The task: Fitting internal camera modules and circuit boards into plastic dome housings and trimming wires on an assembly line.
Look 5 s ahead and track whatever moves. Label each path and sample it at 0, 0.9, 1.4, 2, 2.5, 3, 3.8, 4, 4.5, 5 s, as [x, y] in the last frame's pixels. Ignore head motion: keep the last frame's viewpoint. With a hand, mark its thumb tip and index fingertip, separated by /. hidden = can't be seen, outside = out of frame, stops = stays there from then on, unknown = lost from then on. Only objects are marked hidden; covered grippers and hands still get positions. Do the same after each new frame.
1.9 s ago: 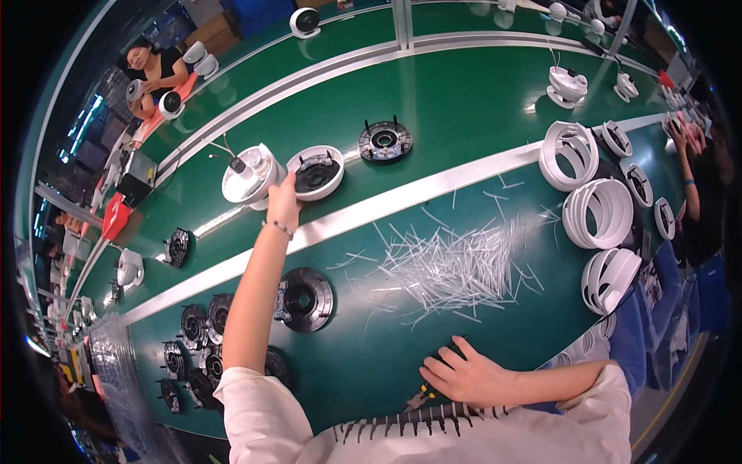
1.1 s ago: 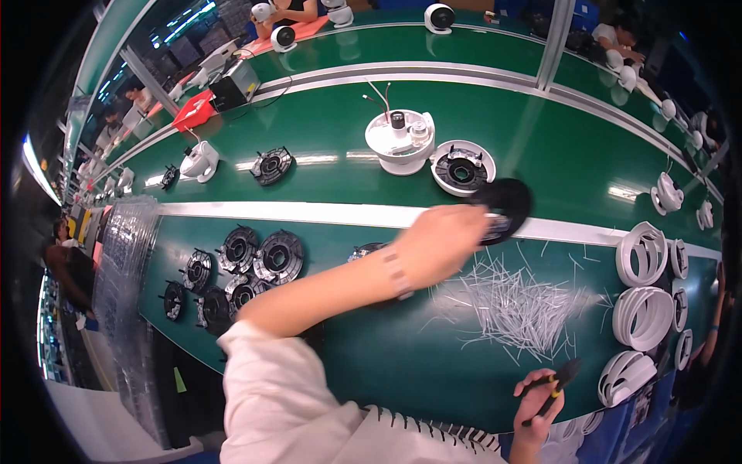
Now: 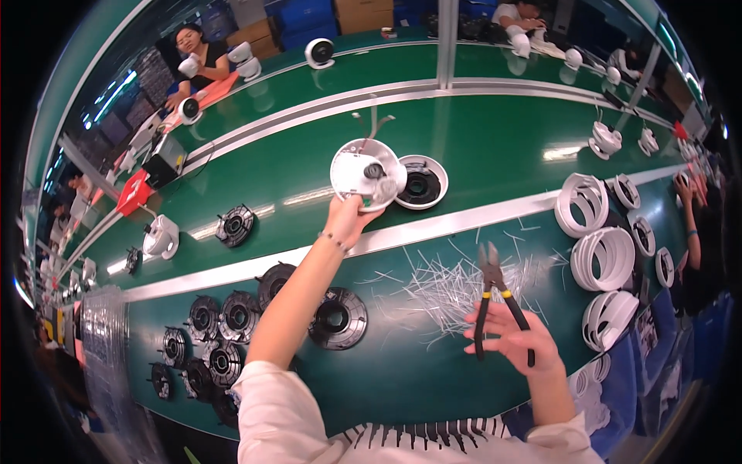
cutting pliers with black and yellow handles: [496, 290] [452, 245] [478, 286] [463, 353] [435, 364] [414, 363] [415, 314] [411, 274] [410, 260] [454, 318]
white dome housing with wires: [366, 175] [392, 236] [380, 195] [449, 147] stops
black disc module with circuit board: [235, 225] [235, 225] [235, 225] [274, 212] [221, 232] [191, 266] [158, 309] stops
white dome housing with wires: [160, 237] [160, 237] [160, 237] [160, 237] [160, 237] [160, 237] [243, 209] [333, 231] [363, 249] [377, 201]
left hand: [362, 200]/[362, 179] [366, 273]/[373, 223] [371, 230]/[353, 184] [326, 189]/[308, 177] [235, 239]/[212, 225] [163, 281]/[151, 291] [258, 236]/[265, 219] [328, 267]/[332, 239] [341, 285]/[337, 245] [361, 237]/[350, 206]
right hand: [514, 337]/[478, 305] [474, 276]/[448, 269] [501, 318]/[473, 306] [483, 375]/[461, 363] [457, 384]/[433, 370] [436, 382]/[413, 368] [434, 343]/[399, 331] [437, 297]/[403, 292] [429, 278]/[404, 285] [477, 336]/[448, 336]

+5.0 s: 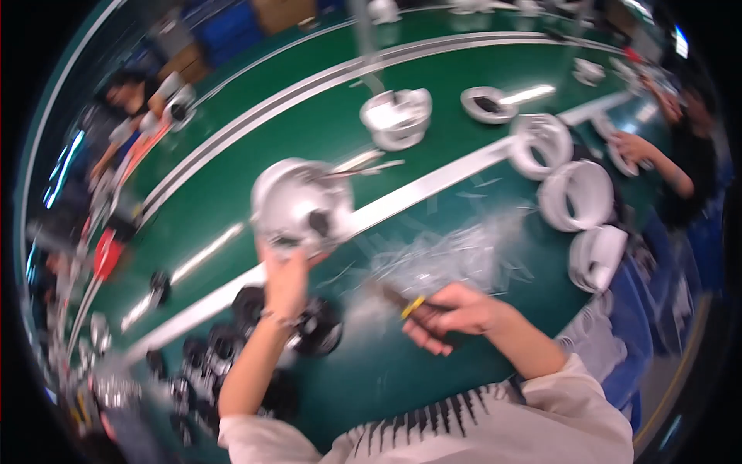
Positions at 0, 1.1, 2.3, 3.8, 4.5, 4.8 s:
cutting pliers with black and yellow handles: [410, 306] [389, 384] stops
white dome housing with wires: [301, 209] [368, 135] stops
black disc module with circuit board: [159, 287] [159, 287] [159, 287] [205, 248] [314, 304] [321, 307]
white plastic dome ring: [598, 259] [598, 259] [593, 252] [419, 329] [323, 292] [319, 303]
right hand: [437, 322]/[408, 327] [434, 374]/[433, 349] [621, 227]/[622, 220] [425, 390]/[427, 277] [333, 349]/[330, 238] [335, 355]/[319, 248]

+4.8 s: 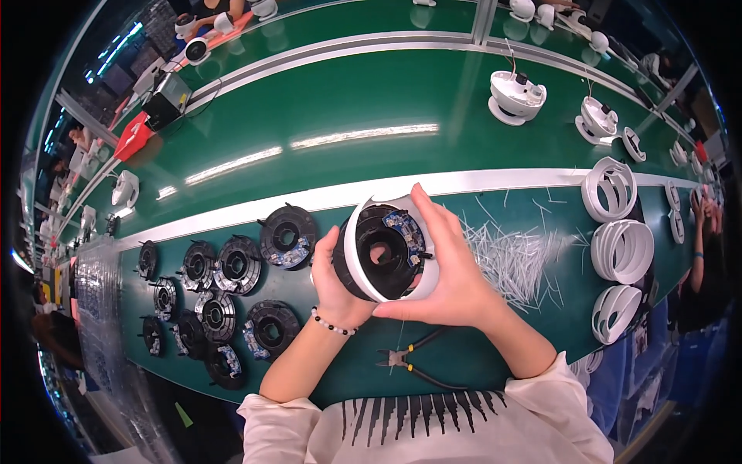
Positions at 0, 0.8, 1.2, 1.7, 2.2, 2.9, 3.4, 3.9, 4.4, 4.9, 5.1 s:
black disc module with circuit board: [379, 253] [387, 266] [393, 256] [415, 249] [438, 281] [519, 180] [552, 129] stops
white plastic dome ring: [392, 248] [381, 267] [405, 268] [430, 268] [441, 260] [457, 144] [552, 129] stops
white plastic dome ring: [617, 312] [617, 312] [617, 312] [617, 312] [617, 312] [617, 312] [612, 309] [472, 347] [439, 356] [426, 301] [444, 284]
black disc module with circuit board: [331, 265] [331, 265] [331, 265] [331, 265] [331, 265] [331, 265] [331, 265] [343, 274] [365, 282] [406, 294] [373, 277]
left hand: [330, 228]/[375, 213] [345, 245]/[390, 226] [343, 211]/[406, 217] [359, 213]/[421, 231] [424, 278]/[415, 220] [396, 146]/[402, 124] [355, 160]/[368, 130] [334, 260]/[342, 234] [362, 270]/[361, 245] [386, 292]/[383, 269] [372, 302]/[360, 265]
right hand: [384, 310]/[419, 190] [387, 317]/[410, 211] [413, 287]/[407, 242] [435, 273]/[437, 251] [457, 281]/[461, 234] [574, 272]/[595, 255] [634, 297]/[636, 284] [514, 327]/[513, 313] [438, 396]/[441, 320] [409, 359]/[475, 254] [428, 343]/[504, 241]

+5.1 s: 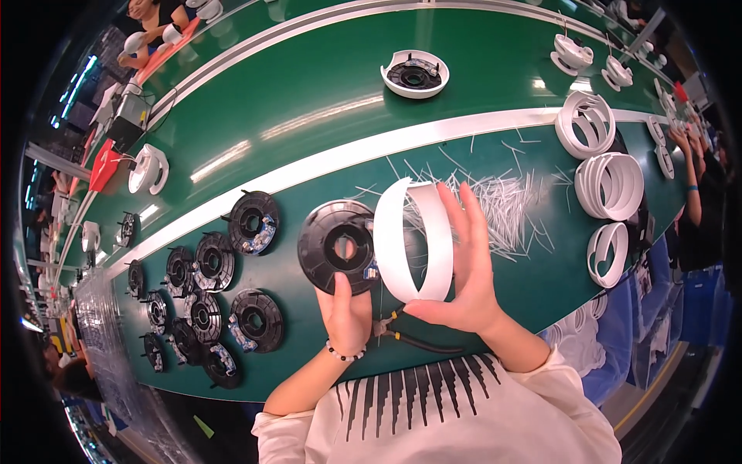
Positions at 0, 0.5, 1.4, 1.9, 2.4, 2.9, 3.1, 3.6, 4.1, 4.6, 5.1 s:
cutting pliers with black and yellow handles: [394, 327] [394, 327] [394, 327] [394, 327] [394, 327] [394, 327] [394, 327] [406, 320] [476, 250] [439, 159] [445, 165]
white plastic dome ring: [413, 241] [382, 269] [378, 269] [373, 254] [380, 215] [363, 121] [349, 101] [385, 92] stops
black disc module with circuit board: [343, 247] [363, 276] [377, 268] [373, 254] [374, 208] [362, 121] [350, 102] [384, 94] stops
white dome housing with wires: [147, 169] [147, 169] [147, 169] [147, 169] [147, 169] [147, 169] [147, 169] [162, 130] [187, 92] [419, 59] [488, 85]
left hand: [341, 272]/[326, 236] [300, 251]/[360, 228] [297, 248]/[375, 228] [331, 246]/[369, 204] [327, 179]/[394, 184] [322, 119]/[342, 119] [315, 104]/[323, 106] [225, 120]/[234, 123] [244, 109]/[228, 101] [327, 182]/[321, 127] [338, 189]/[337, 125]
right hand: [402, 307]/[469, 185] [379, 334]/[421, 204] [371, 323]/[404, 209] [361, 302]/[421, 202] [412, 236]/[403, 209] [431, 371]/[403, 330] [435, 361]/[410, 327] [455, 325]/[427, 293] [477, 302]/[453, 268] [457, 195]/[425, 190] [459, 214]/[451, 210]

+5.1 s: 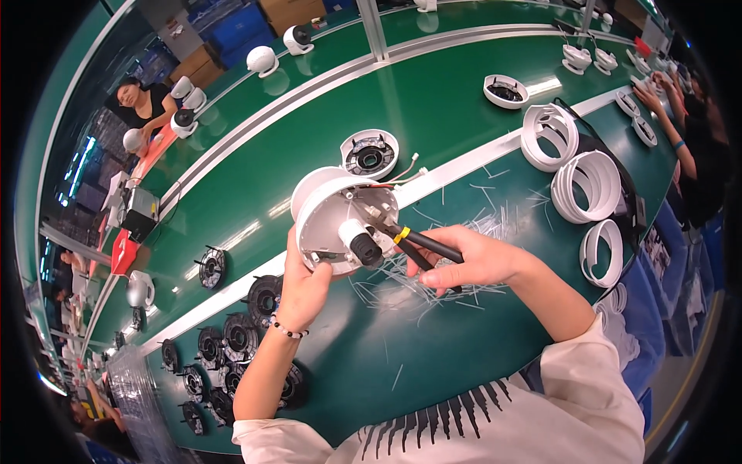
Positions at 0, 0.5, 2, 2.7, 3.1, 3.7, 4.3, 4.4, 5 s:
cutting pliers with black and yellow handles: [400, 234] [410, 222] [431, 343] [417, 341] [410, 340] [376, 341] [408, 315] [412, 312] [408, 244]
white dome housing with wires: [344, 220] [354, 219] [424, 100] stops
black disc module with circuit board: [212, 267] [212, 267] [259, 236] [217, 446] [203, 427] stops
white dome housing with wires: [139, 289] [139, 289] [139, 289] [139, 289] [139, 289] [183, 243] [185, 219] [196, 219] [351, 226]
left hand: [327, 268]/[314, 215] [329, 263]/[321, 211] [257, 235]/[238, 232] [223, 454]/[223, 449] [202, 429]/[185, 433] [178, 238]/[190, 240] [196, 231]/[197, 222] [206, 245]/[212, 228] [344, 262]/[336, 230]
right hand: [416, 274]/[418, 269] [430, 277]/[408, 250] [461, 365]/[428, 348] [447, 366]/[414, 346] [437, 368]/[405, 345] [402, 364]/[383, 348] [438, 349]/[391, 323] [449, 349]/[394, 325] [429, 283]/[391, 264]

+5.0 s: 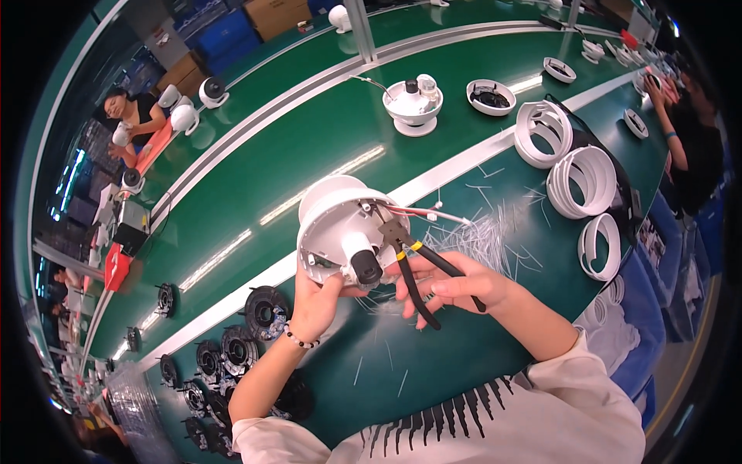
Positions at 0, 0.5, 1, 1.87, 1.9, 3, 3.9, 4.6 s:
cutting pliers with black and yellow handles: [407, 249] [413, 257] [426, 318] [415, 389] [415, 390] [405, 380] [389, 397] [389, 397]
white dome housing with wires: [348, 234] [353, 232] [309, 165] [334, 164] stops
left hand: [342, 270]/[332, 238] [332, 273]/[315, 231] [333, 183]/[345, 174] [397, 347]/[403, 344] [406, 348]/[412, 346] [281, 458]/[285, 446] unknown
right hand: [432, 288]/[391, 271] [421, 295]/[404, 287] [468, 337]/[421, 333] [468, 382]/[420, 390] [469, 384]/[422, 392] [431, 377]/[411, 352] unknown

